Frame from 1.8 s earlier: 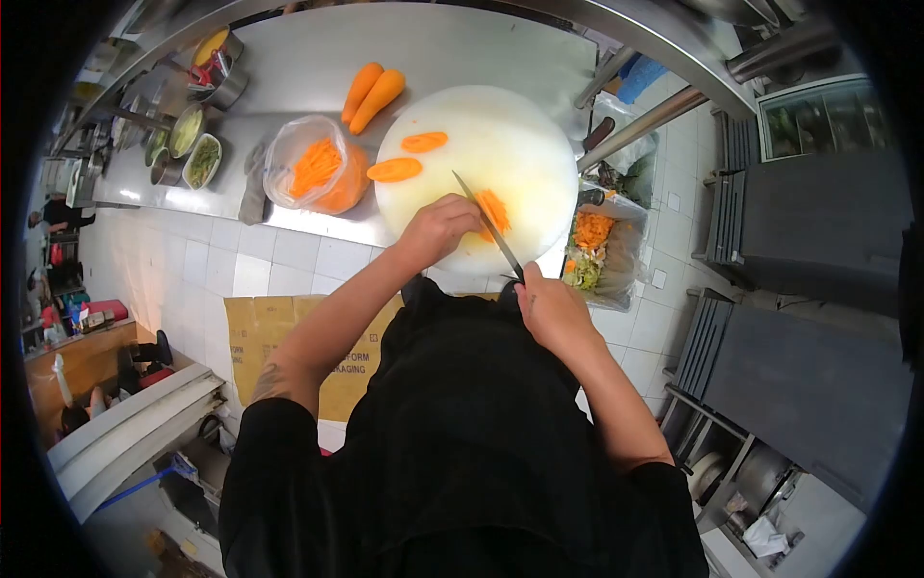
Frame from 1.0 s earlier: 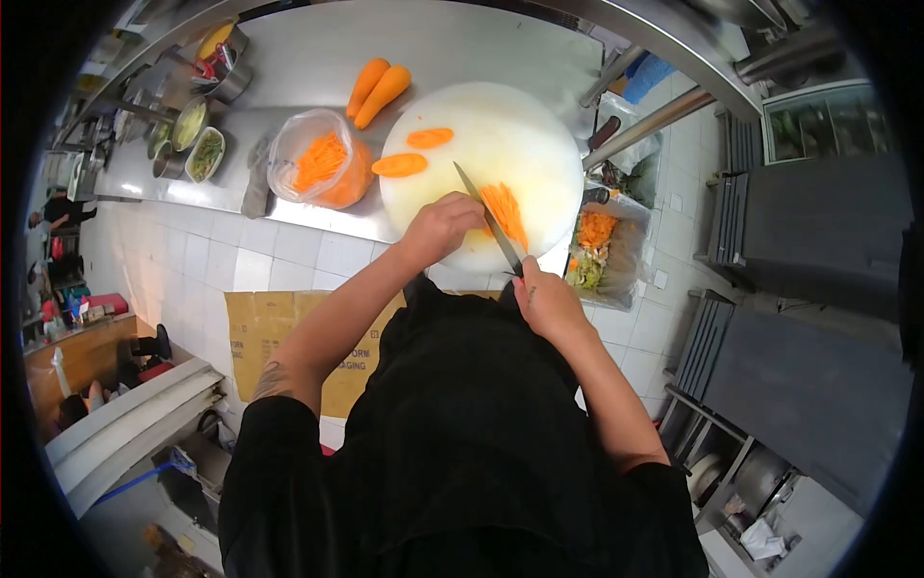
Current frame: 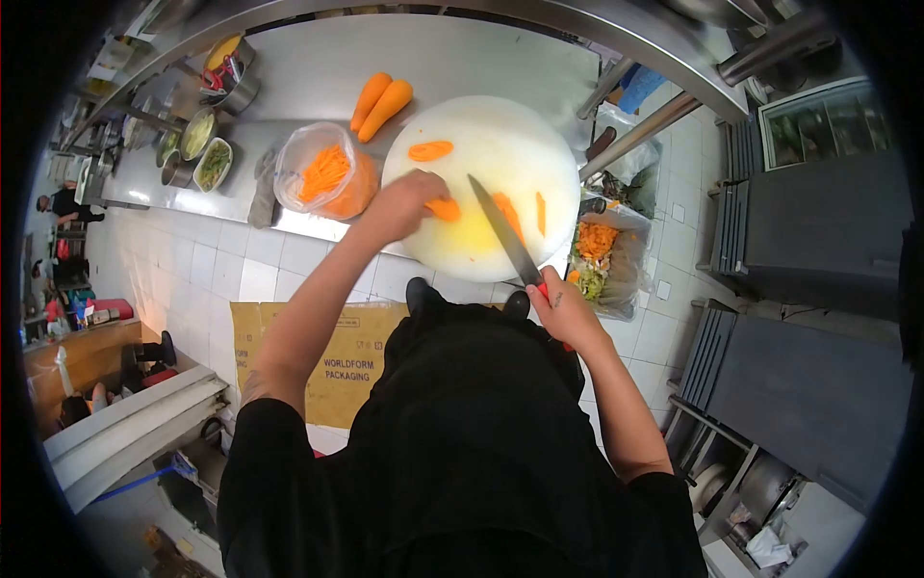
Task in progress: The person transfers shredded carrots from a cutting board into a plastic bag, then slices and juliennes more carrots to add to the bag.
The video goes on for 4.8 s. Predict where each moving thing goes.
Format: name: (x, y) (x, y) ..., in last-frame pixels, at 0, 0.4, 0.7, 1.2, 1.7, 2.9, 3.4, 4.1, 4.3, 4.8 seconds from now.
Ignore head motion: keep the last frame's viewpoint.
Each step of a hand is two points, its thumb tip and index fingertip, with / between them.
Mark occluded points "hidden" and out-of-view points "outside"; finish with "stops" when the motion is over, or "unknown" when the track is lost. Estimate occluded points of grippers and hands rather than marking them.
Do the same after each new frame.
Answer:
red-handled chef's knife: (510, 243) (501, 238) (495, 237) (496, 240) (488, 236) (482, 236) (481, 240) stops
oval carrot slice: (439, 208) (481, 234) (481, 237) (480, 238) (478, 240) (475, 239) (474, 241) (465, 234) (464, 235) hidden
left hand: (427, 214)/(441, 197) (462, 242)/(472, 237) (465, 237)/(473, 238) (459, 239)/(473, 238) (461, 238)/(472, 240) (459, 237)/(467, 237) (454, 238)/(463, 238) (451, 241)/(459, 238) stops
right hand: (530, 288)/(542, 283) (528, 291)/(538, 288) (530, 288)/(538, 284) (527, 289)/(536, 285) (520, 288)/(531, 283) (513, 288)/(523, 283) (510, 290)/(520, 287) (509, 288)/(521, 284) stops

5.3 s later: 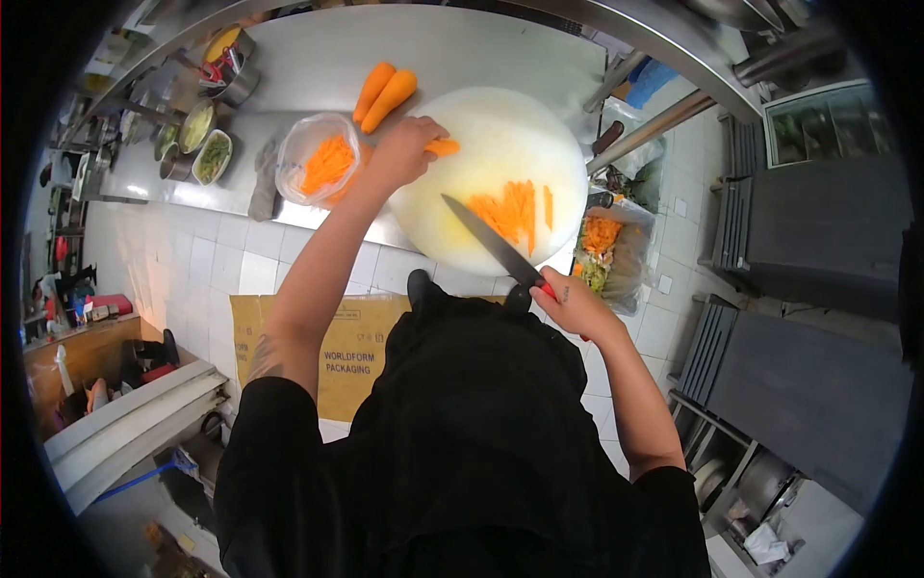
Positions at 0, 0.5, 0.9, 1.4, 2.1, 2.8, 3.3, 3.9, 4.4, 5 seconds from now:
red-handled chef's knife: (502, 251) (505, 231) (490, 231) (489, 233) (483, 230) (482, 230) (484, 235) (528, 241) (634, 291) (601, 263)
oval carrot slice: (439, 146) (476, 227) (479, 231) (476, 230) (474, 231) (472, 228) hidden hidden hidden hidden
bunch of julienned carrot: (513, 211) (513, 211) (513, 211) (513, 211) (513, 211) (513, 211) (513, 211) (524, 203) (532, 210) (506, 152)
left hand: (431, 156)/(444, 137) (462, 232)/(473, 217) (462, 229)/(467, 229) (455, 227)/(468, 229) (453, 228)/(465, 229) (452, 226)/(459, 230) (449, 227)/(455, 232) (510, 262)/(533, 241) (515, 250)/(551, 215) (519, 158)/(508, 161)
right hand: (533, 294)/(547, 291) (529, 277)/(540, 272) (522, 282)/(532, 279) (519, 284)/(531, 281) (509, 277)/(521, 274) (513, 279)/(526, 275) (505, 273)/(518, 269) (551, 294)/(558, 271) (649, 355)/(661, 336) (611, 327)/(622, 311)

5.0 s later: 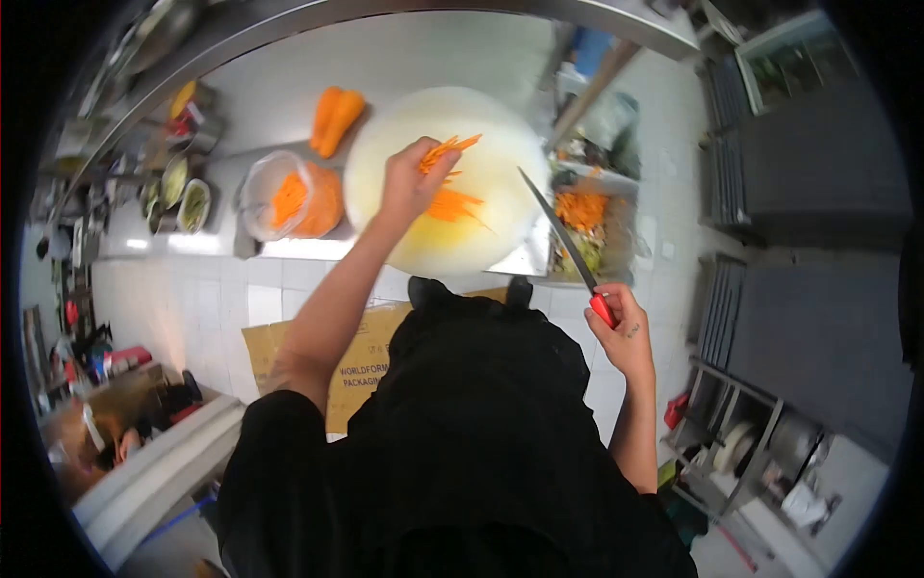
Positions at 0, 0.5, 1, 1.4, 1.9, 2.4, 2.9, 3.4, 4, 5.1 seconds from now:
red-handled chef's knife: (569, 246) (507, 209) (514, 214) (509, 213) (529, 260) (504, 259) (395, 235) (485, 240) (481, 267) (498, 204)
bunch of julienned carrot: (445, 153) (238, 155) (284, 198) (277, 208) hidden hidden hidden hidden hidden hidden
small bunch of julienned carrot: (453, 205) (453, 205) (453, 205) (453, 205) (465, 205) (479, 201) (346, 182) (283, 198) hidden hidden
left hand: (459, 156)/(452, 161) (244, 154)/(254, 158) (282, 186)/(283, 178) (361, 199)/(355, 178) (454, 226)/(462, 194) (492, 225)/(479, 189) (354, 197)/(330, 168) (271, 199)/(267, 185) (420, 229)/(419, 216) (264, 216)/(254, 207)
right hand: (590, 311)/(599, 293) (547, 276)/(551, 254) (548, 276)/(552, 257) (538, 265)/(542, 242) (544, 300)/(542, 308) (514, 292)/(517, 302) (420, 274)/(438, 277) (515, 279)/(521, 289) (506, 294)/(506, 303) (521, 253)/(533, 252)

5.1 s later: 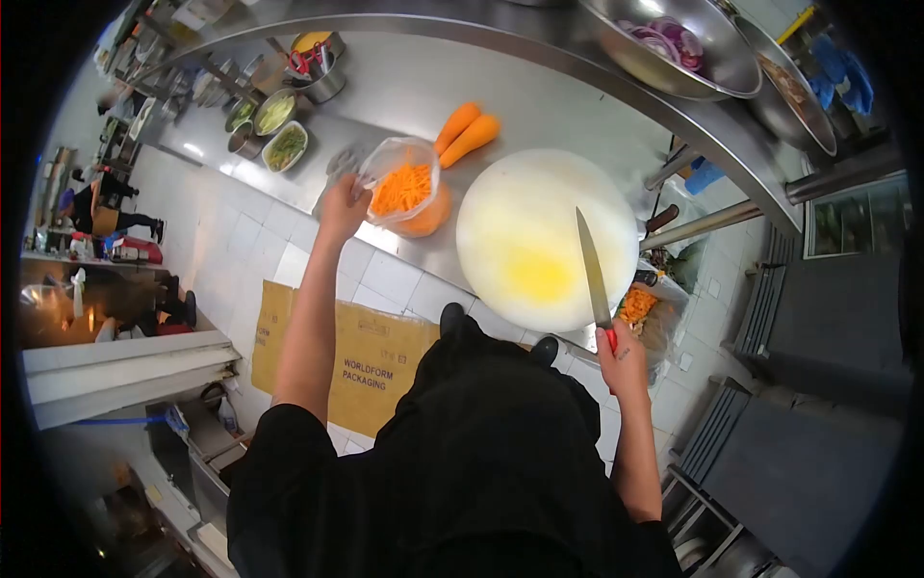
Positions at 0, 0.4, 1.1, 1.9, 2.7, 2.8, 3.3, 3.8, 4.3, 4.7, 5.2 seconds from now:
red-handled chef's knife: (595, 282) (603, 291) (606, 307) (600, 357) (590, 334) (595, 359) (607, 375) (613, 331) (619, 350) (608, 279) (622, 282)
large peeled carrot: (471, 139) (488, 124) (526, 214) (538, 282) (524, 258) (527, 251) (540, 249) (554, 248) (543, 262) stops
left hand: (368, 194)/(360, 180) (497, 126)/(487, 107) (555, 240)/(557, 194) (566, 306)/(559, 267) (551, 283)/(550, 247) (557, 270)/(563, 238) (631, 262)/(641, 239) (526, 274)/(559, 262) (534, 285)/(568, 264) stops
right hand: (599, 330)/(607, 333) (600, 344)/(609, 337) (604, 355)/(611, 348) (604, 407)/(612, 410) (593, 383)/(602, 380) (602, 409)/(610, 407) (611, 426)/(619, 427) (613, 376)/(621, 371) (621, 400)/(632, 401) (603, 335)/(612, 337) (612, 344)/(619, 345)

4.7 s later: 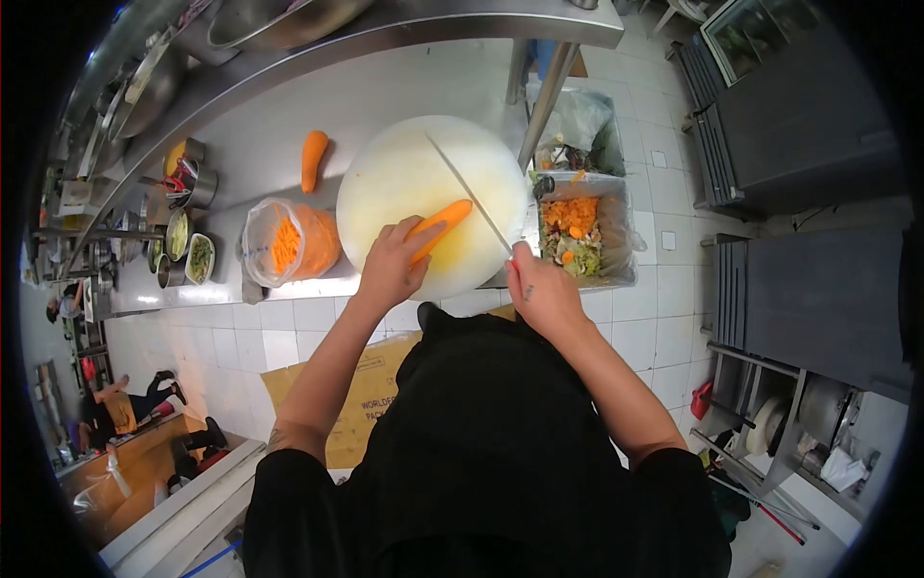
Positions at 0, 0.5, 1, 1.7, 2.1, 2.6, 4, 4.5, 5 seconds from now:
red-handled chef's knife: (482, 212) (493, 206) (522, 249) (515, 228) (504, 238) (479, 229) (475, 211) (482, 257) (498, 396)
left hand: (421, 259)/(442, 224) (424, 260)/(438, 223) (441, 277)/(453, 227) (462, 257)/(446, 195) (453, 257)/(449, 224) (448, 249)/(449, 231) (444, 393)/(416, 386) (501, 464)/(474, 473) (499, 520)/(475, 530)
right hand: (509, 268)/(521, 264) (518, 272)/(528, 269) (548, 303)/(552, 288) (552, 279)/(549, 254) (537, 284)/(541, 269) (517, 266)/(526, 261) (528, 226)/(525, 212) (516, 220)/(510, 199) (516, 285)/(511, 255)

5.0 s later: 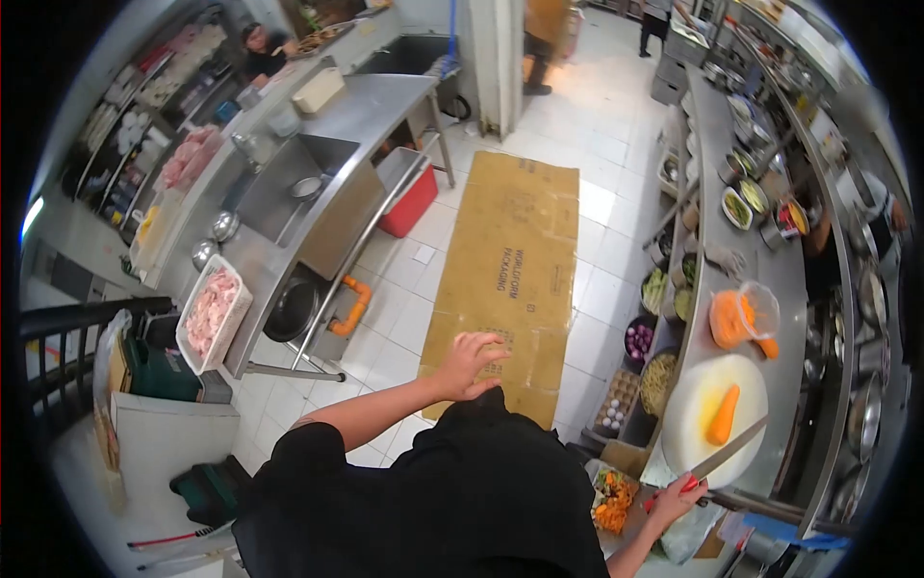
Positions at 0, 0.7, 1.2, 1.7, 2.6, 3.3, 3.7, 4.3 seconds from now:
red-handled chef's knife: (716, 460) (709, 433) (737, 466) (755, 431) hidden hidden (739, 440) (739, 440)
left hand: (497, 381)/(507, 355) (482, 375)/(487, 345) (546, 387)/(555, 358) (510, 370)/(512, 341) (223, 446)/(207, 463) outside (370, 386)/(365, 375) (479, 358)/(475, 349)
right hand: (690, 472)/(701, 473) (676, 456)/(687, 456) (705, 485)/(716, 485) (723, 458)/(738, 452) (544, 182)/(527, 172) (497, 331)/(481, 324) (539, 409)/(534, 401) (653, 426)/(651, 425)

